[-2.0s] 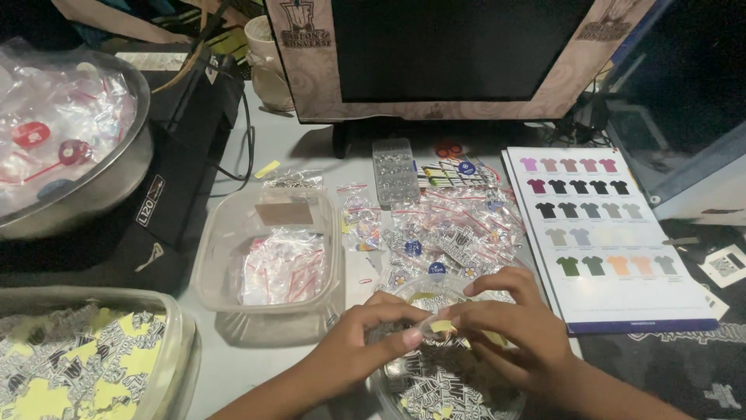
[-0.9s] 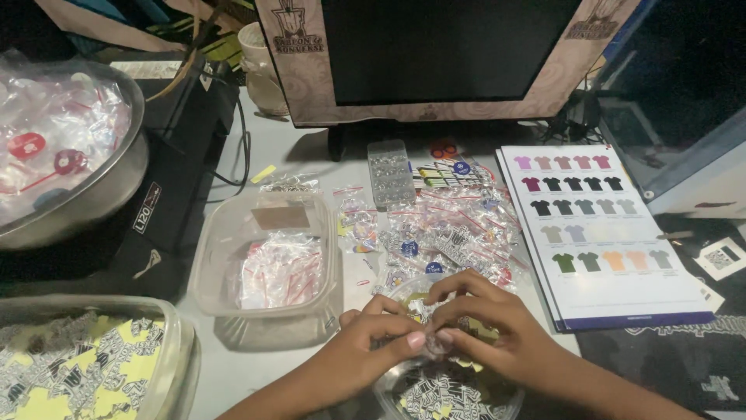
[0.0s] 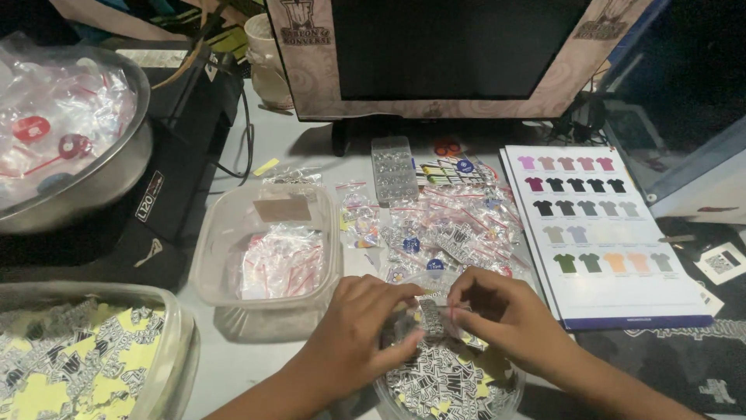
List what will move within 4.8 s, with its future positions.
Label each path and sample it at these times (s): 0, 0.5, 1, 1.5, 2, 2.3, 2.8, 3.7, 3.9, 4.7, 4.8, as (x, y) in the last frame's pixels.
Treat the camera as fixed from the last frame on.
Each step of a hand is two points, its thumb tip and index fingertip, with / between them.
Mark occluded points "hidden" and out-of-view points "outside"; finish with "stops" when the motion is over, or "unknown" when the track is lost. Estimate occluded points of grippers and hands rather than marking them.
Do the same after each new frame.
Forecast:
small clear zip bag with red seal: (421, 317) (436, 325) (430, 332) (439, 336) (436, 341) (416, 331) (403, 328) (394, 314) (396, 311) (405, 317) (403, 315)
black-and-white logo sticker with yellow backing: (434, 316) (445, 325) (439, 333) hidden hidden hidden hidden hidden hidden hidden hidden
left hand: (422, 337)/(421, 297) (443, 342)/(438, 315) (432, 328)/(428, 310) (450, 345)/(443, 318) (459, 367)/(439, 314) (436, 361)/(420, 300) (426, 351)/(421, 294) (420, 338)/(412, 286) (420, 332)/(410, 280) (427, 341)/(418, 287) (426, 340)/(416, 288)
right hand: (450, 315)/(452, 310) (446, 325)/(465, 323) (439, 334)/(432, 322) (439, 333)/(449, 335) (443, 342)/(447, 318) (488, 282)/(488, 280) (523, 266)/(512, 272) (458, 299)/(461, 301) (419, 350)/(447, 335) (461, 296)/(457, 282) (466, 294)/(461, 273)

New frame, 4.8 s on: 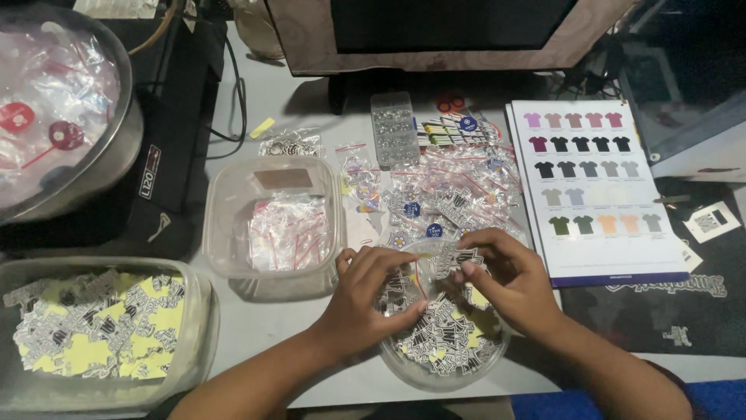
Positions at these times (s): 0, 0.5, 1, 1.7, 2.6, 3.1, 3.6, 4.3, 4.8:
small clear zip bag with red seal: (404, 287) (409, 284) (420, 294) (435, 288) (441, 291) (444, 293) (444, 302) (437, 296) (435, 294)
black-and-white logo sticker with yellow backing: (455, 259) (442, 273) (443, 285) (451, 285) (455, 285) (452, 289) hidden hidden hidden
left hand: (425, 308)/(416, 263) (425, 308)/(417, 262) (431, 318)/(420, 270) (441, 306)/(438, 265) (450, 312)/(448, 271) (448, 312)/(451, 270) (450, 319)/(454, 278) (450, 311)/(449, 269) (450, 308)/(447, 270)
right hand: (462, 268)/(459, 248) (445, 283)/(450, 271) (444, 301)/(441, 276) (446, 276)/(446, 271) (445, 291)/(455, 290) (442, 294)/(441, 286) (444, 298)/(460, 296) (443, 293)/(439, 294) (443, 291)/(444, 297)

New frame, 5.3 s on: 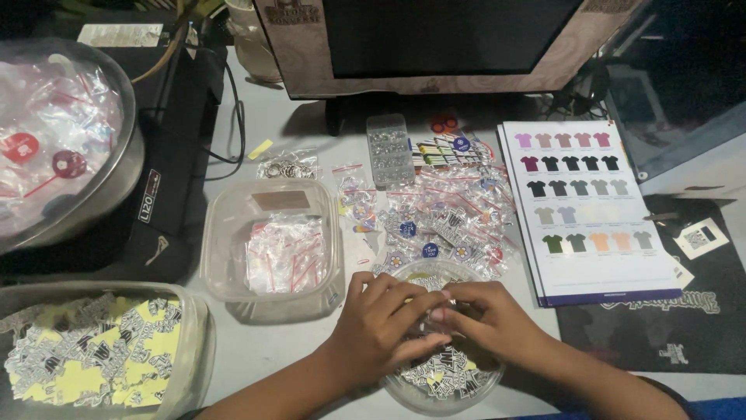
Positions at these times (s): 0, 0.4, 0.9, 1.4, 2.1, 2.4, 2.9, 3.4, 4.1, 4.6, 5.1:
small clear zip bag with red seal: (425, 320) (407, 301) (395, 291) (399, 298) (404, 297) (408, 301) (408, 299) (415, 302) (424, 307) stops
left hand: (449, 337)/(443, 294) (433, 324)/(422, 273) (416, 307)/(410, 253) (420, 315)/(420, 263) (423, 320)/(426, 267) (427, 323)/(429, 268) (427, 321)/(426, 265) (434, 322)/(430, 272) (438, 332)/(437, 282) (436, 327)/(433, 279) (438, 327)/(435, 287)
right hand: (435, 315)/(436, 317) (441, 314)/(440, 304) (421, 354)/(421, 313) (429, 328)/(434, 322) (445, 321)/(430, 288) (446, 311)/(442, 308) (464, 286)/(466, 284) (454, 295)/(455, 286) (449, 299)/(456, 287) (440, 310)/(449, 287) (441, 303)/(448, 288)

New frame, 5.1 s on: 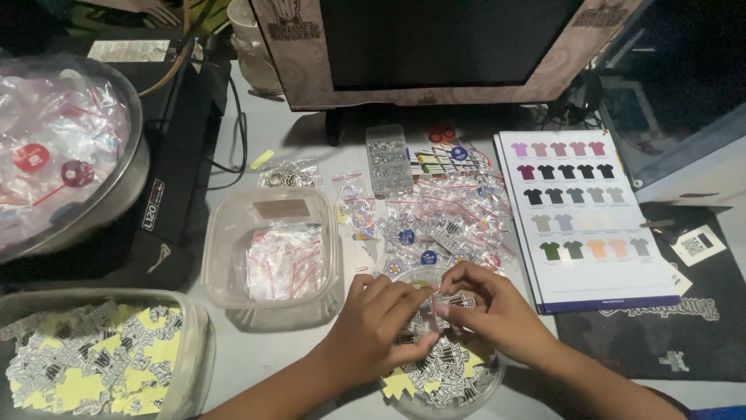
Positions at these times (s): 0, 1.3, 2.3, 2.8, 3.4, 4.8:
left hand: (435, 332)/(431, 292) (439, 332)/(430, 294) (437, 330)/(429, 290) (438, 331)/(428, 300) (441, 343)/(429, 294) (417, 307)/(416, 303)
right hand: (438, 309)/(445, 294) (432, 315)/(436, 312) (431, 315)/(435, 316) (429, 319)/(443, 319) (433, 315)/(447, 315) (438, 317)/(450, 314)

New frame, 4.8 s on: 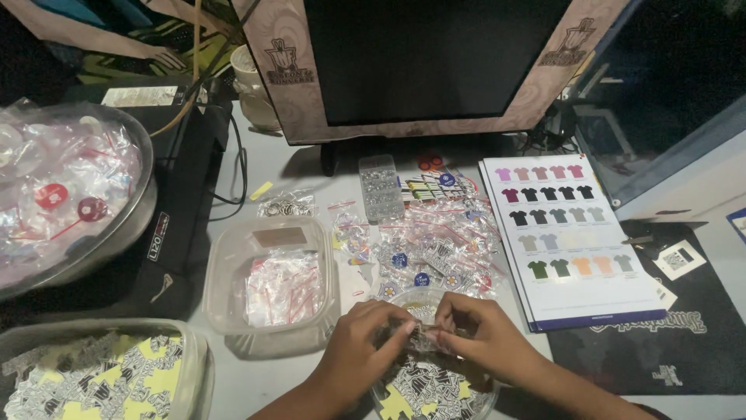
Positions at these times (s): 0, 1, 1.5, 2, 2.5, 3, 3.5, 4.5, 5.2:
small clear zip bag with red seal: (420, 337) (416, 319) (419, 317) (424, 320) (430, 311) (459, 251) (456, 250) hidden hidden
left hand: (410, 327)/(409, 323) (411, 326)/(406, 296) (416, 336)/(415, 297) (422, 340)/(421, 304) (403, 315)/(405, 295) (420, 411)/(433, 355) (412, 389)/(418, 386) (270, 274)/(277, 275) (261, 290)/(273, 251)
right hand: (432, 336)/(444, 333) (430, 332)/(439, 332) (439, 316)/(441, 316) (439, 330)/(442, 325) (469, 284)/(451, 289) (473, 248)/(471, 232) (474, 247)/(483, 224) (475, 262)/(484, 245) (472, 266)/(479, 253)

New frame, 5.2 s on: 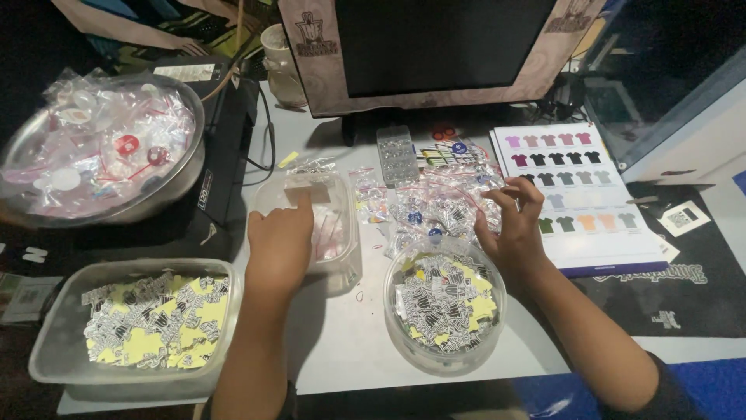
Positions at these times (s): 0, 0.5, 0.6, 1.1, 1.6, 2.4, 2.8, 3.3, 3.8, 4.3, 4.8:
small clear zip bag with red seal: hidden hidden hidden (321, 209) (317, 199) (433, 233) (435, 242) (436, 246) (434, 245) (438, 245) (439, 248)
left hand: (293, 234)/(302, 202) (300, 222)/(304, 201) (305, 216)/(306, 214) (306, 210)/(313, 202) (315, 202)/(320, 188) (426, 247)/(421, 216) (442, 264)/(434, 250) (433, 255)/(429, 251) (428, 249)/(419, 248) (433, 256)/(431, 250) (432, 254)/(423, 265)
right hand: (479, 213)/(484, 198) (479, 216)/(485, 198) (479, 215)/(484, 198) (477, 217)/(482, 201) (479, 216)/(483, 200) (455, 237)/(454, 241) (450, 240)/(455, 250) (437, 265)/(445, 255) (447, 250)/(446, 251) (440, 263)/(442, 259) (448, 250)/(450, 248)

